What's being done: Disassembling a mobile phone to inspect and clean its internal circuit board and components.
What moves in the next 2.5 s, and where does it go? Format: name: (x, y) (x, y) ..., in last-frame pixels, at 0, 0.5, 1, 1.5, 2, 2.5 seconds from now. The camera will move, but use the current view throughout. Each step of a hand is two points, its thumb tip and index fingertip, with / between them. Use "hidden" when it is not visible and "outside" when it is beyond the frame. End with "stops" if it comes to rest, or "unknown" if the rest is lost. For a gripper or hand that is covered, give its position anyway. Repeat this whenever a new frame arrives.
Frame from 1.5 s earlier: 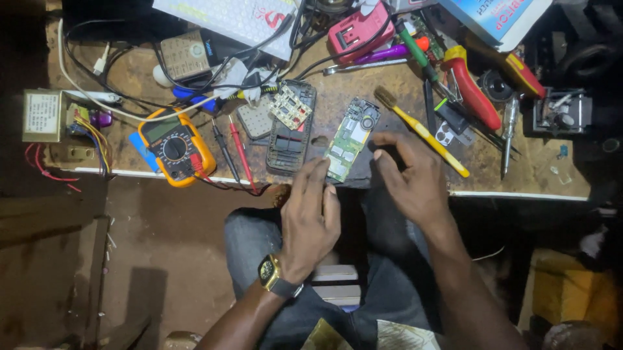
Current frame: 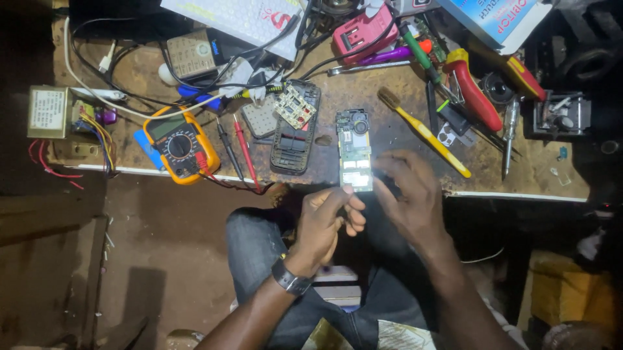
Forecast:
right hand: (374, 176)/(371, 163) (380, 174)/(377, 171) (390, 169)/(385, 165) (381, 169)/(380, 161) (423, 143)/(425, 137) (571, 57)/(611, 42)

